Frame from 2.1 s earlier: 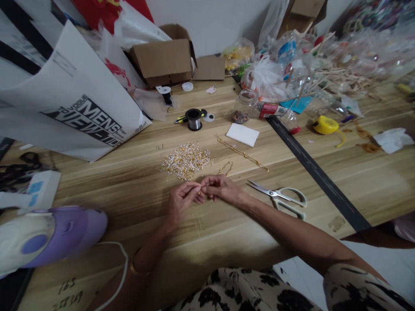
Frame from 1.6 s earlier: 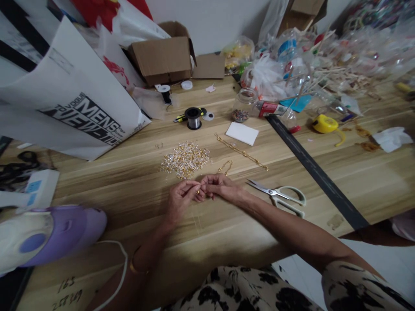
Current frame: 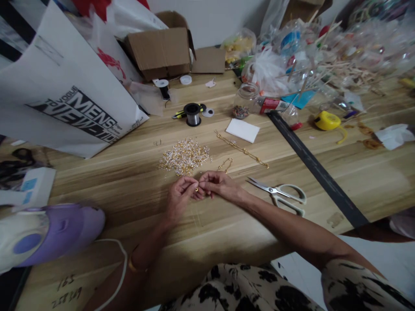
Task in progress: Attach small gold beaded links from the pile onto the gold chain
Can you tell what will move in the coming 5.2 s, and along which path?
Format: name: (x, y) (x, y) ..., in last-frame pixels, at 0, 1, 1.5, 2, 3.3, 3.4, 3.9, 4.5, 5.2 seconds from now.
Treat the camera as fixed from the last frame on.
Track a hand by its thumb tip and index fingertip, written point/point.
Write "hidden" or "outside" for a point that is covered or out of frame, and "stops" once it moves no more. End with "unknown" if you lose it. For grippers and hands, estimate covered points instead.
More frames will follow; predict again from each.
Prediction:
left hand: (201, 184)/(198, 185) (200, 183)/(196, 187) (193, 177)/(188, 183) (192, 178)/(192, 181) (199, 186)/(196, 192) (200, 188)/(198, 190) stops
right hand: (199, 185)/(201, 188) (200, 183)/(203, 186) (202, 187)/(206, 189) (203, 186)/(206, 188) (204, 188)/(204, 191) (203, 191)/(203, 190) stops

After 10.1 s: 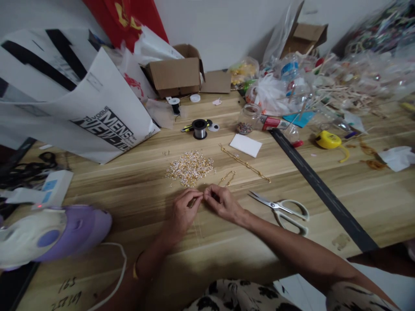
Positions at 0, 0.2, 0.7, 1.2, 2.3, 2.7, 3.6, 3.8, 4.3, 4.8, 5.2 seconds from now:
left hand: (202, 197)/(205, 198) (202, 196)/(205, 197) (203, 197)/(204, 197) (203, 196)/(203, 199) (206, 198)/(205, 203) (206, 198)/(205, 204) (209, 202)/(205, 201) (209, 201)/(205, 202) (204, 198)/(203, 201) (203, 196)/(202, 199) (202, 194)/(201, 198)

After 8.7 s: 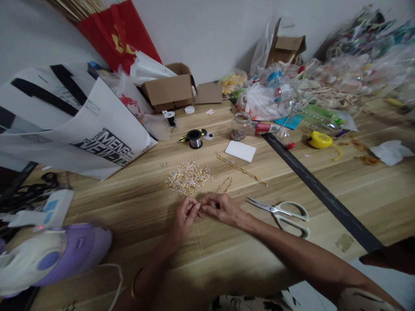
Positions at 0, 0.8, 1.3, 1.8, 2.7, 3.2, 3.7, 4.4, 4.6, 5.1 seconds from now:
left hand: (200, 205)/(198, 208) (203, 206)/(202, 206) (204, 208)/(204, 210) (204, 209)/(203, 214) (202, 204)/(204, 213) (204, 208)/(203, 211) (201, 206)/(203, 210) (201, 207)/(201, 213) (201, 208)/(200, 214) (206, 213)/(205, 218)

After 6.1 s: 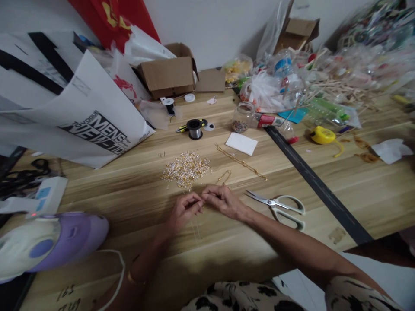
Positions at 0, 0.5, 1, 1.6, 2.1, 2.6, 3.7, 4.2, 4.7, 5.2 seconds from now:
gold beaded chain: (218, 181) (211, 194) (218, 181) (217, 183) (218, 182) (217, 181) (215, 183) (216, 182) (215, 186) (216, 186)
left hand: (205, 204)/(203, 206) (203, 200)/(201, 204) (204, 202)/(201, 205) (202, 210)/(203, 212) (204, 201)/(202, 205) (201, 200)/(201, 204) (202, 201)/(201, 206) (200, 200)/(199, 204) (199, 197)/(196, 202) (200, 196)/(197, 201)
right hand: (204, 197)/(205, 204) (214, 183)/(209, 182) (204, 202)/(196, 197) (202, 205)/(206, 204) (204, 197)/(207, 201) (202, 193)/(207, 203) (202, 198)/(205, 207) (202, 197)/(203, 203) (272, 198)/(264, 189) (285, 213)/(271, 201)

